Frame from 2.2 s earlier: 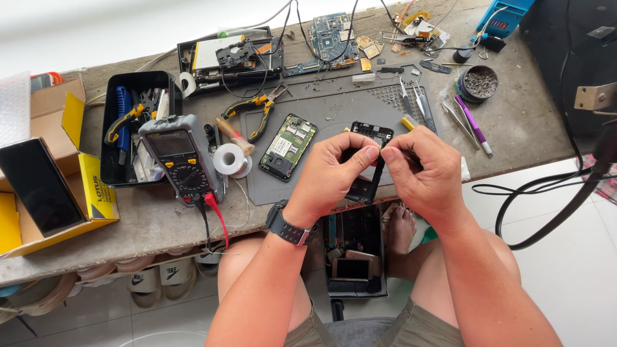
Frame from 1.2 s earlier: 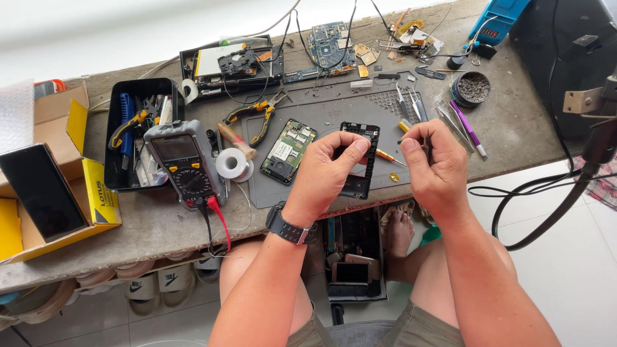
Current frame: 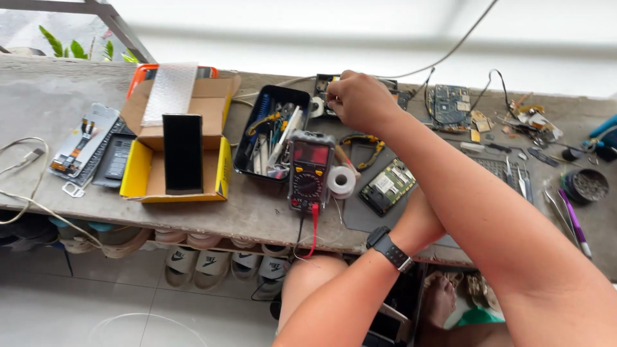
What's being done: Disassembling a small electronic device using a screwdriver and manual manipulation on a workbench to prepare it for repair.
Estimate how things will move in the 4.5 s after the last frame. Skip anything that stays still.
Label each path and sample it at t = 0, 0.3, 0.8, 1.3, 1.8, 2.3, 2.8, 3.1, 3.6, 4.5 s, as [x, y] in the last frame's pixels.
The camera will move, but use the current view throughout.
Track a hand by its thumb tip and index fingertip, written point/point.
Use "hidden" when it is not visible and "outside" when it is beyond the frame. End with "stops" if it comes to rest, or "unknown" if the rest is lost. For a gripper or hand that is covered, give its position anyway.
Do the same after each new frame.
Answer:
black plastic phone frame: [458, 211] [457, 208] [455, 202] [462, 203] [462, 210] [470, 215] [481, 224] [462, 228] [465, 227] [485, 236]
left hand: [467, 202]/[466, 201] [465, 203]/[465, 197] [455, 201]/[462, 162] [465, 203]/[469, 170] [464, 209]/[470, 177] [469, 209]/[479, 181] [482, 222]/[501, 200] [483, 208]/[503, 207] [486, 222]/[491, 229] [486, 210]/[485, 229]
right hand: [331, 105]/[331, 103] [340, 98]/[337, 96] [528, 196]/[525, 177] [513, 204]/[514, 185] [515, 202]/[516, 185] [529, 202]/[532, 185] [527, 204]/[528, 196] [523, 216]/[521, 210] [518, 215]/[510, 212] [515, 194]/[502, 193]

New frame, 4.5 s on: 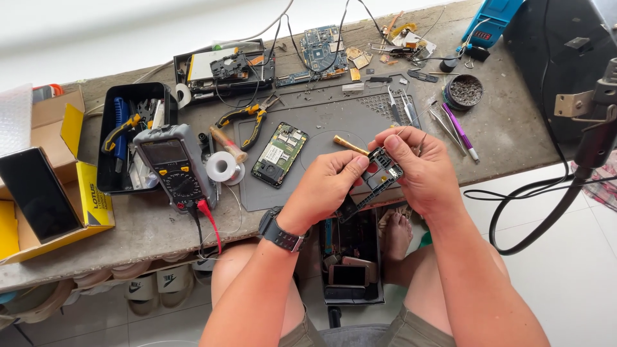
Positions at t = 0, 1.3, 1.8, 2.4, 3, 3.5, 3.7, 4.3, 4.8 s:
black plastic phone frame: [370, 183] [320, 147] [325, 151] [315, 140] [358, 172] [368, 180] [369, 181] [370, 175] [366, 173]
thin metal antenna rod: hidden hidden hidden hidden hidden [390, 133] [428, 111] [423, 90] [416, 90]
left hand: [365, 157]/[371, 175] [321, 128]/[330, 138] [316, 127]/[328, 140] [293, 121]/[307, 129] [349, 147]/[359, 149] [358, 160]/[370, 156] [358, 165]/[369, 155] [359, 157]/[370, 145] [356, 154]/[368, 141]
right hand: [383, 133]/[375, 135] [345, 160]/[344, 157] [341, 158]/[342, 160] [373, 102]/[376, 102] [381, 123]/[369, 121] [407, 112]/[400, 114] [445, 90]/[434, 96] [398, 106]/[392, 117] [386, 112]/[383, 119]

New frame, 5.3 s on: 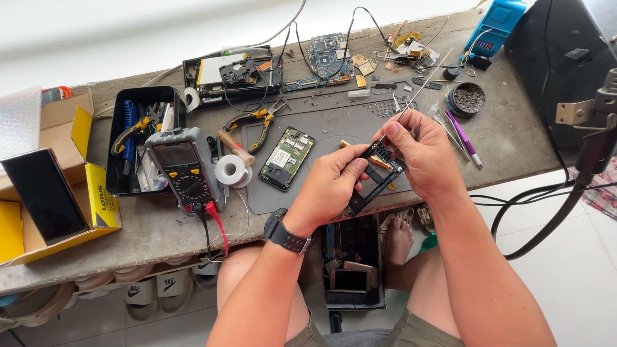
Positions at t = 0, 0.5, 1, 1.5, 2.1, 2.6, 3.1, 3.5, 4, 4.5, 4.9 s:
black plastic phone frame: [372, 178] [373, 176] [370, 172] [369, 181] [372, 179] [348, 154] [350, 149] [351, 147] [310, 125] [317, 127] [326, 130]
thin metal antenna rod: [417, 94] [420, 98] [407, 100] [402, 106] [381, 113] [355, 89] [388, 65] [357, 106] [336, 174] [344, 181] [350, 187]
left hand: [363, 159]/[374, 148] [363, 157]/[375, 146] [360, 155]/[366, 138] [366, 156]/[363, 148] [371, 159]/[371, 144] [341, 142]/[342, 126] [348, 151]/[363, 128] [346, 148]/[345, 119] [298, 132]/[274, 99] [308, 132]/[290, 100] [316, 134]/[302, 105]
right hand: [384, 120]/[382, 128] [388, 123]/[383, 127] [377, 129]/[374, 140] [382, 131]/[376, 135] [379, 133]/[376, 129] [371, 142]/[371, 141] [362, 141]/[361, 144] [365, 151]/[365, 153] [364, 206]/[340, 195] [349, 195]/[340, 192] [340, 174]/[339, 176]

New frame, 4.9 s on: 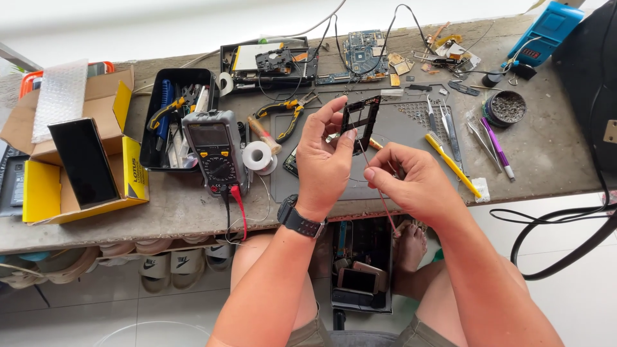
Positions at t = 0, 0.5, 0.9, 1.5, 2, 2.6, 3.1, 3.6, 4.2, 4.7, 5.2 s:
black plastic phone frame: [359, 126] [375, 132] [361, 142] [359, 137] [358, 140] [350, 146] [362, 142] [358, 132] [366, 148] [373, 148] [378, 144]
thin metal antenna rod: [377, 186] [383, 190] [381, 189] [380, 190] [383, 191] [389, 197] [395, 202] [413, 206] [388, 216] [377, 213] [376, 207]
left hand: [348, 130]/[338, 99] [378, 143]/[366, 111] [384, 144]/[353, 98] [384, 149]/[351, 96] [378, 149]/[352, 99] [370, 145]/[350, 101] [372, 143]/[367, 118] [364, 136]/[360, 116] [355, 130]/[355, 112] [356, 134]/[362, 114] [366, 138]/[373, 119]
right hand: [368, 172]/[367, 173] [380, 159]/[371, 146] [376, 169]/[364, 155] [376, 172]/[363, 163] [380, 173]/[367, 166] [398, 169]/[382, 160] [392, 186]/[379, 183] [396, 182]/[382, 175] [373, 175]/[366, 170] [365, 169]/[365, 175] [370, 164]/[369, 167]

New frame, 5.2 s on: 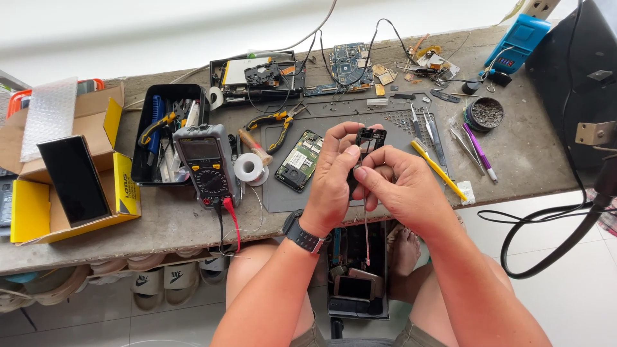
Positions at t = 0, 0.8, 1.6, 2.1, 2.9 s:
black plastic phone frame: [365, 152] [358, 159] [368, 127] hidden hidden
thin metal antenna rod: [365, 214] [368, 202] hidden hidden [297, 179]
left hand: [353, 147]/[360, 129] [342, 128]/[357, 119] [364, 95]/[366, 81] [376, 105]/[388, 97] [402, 145]/[405, 142]
right hand: [358, 173]/[358, 176] [361, 163]/[354, 167] [355, 132]/[352, 136] [354, 148]/[354, 163] [420, 124]/[410, 131]

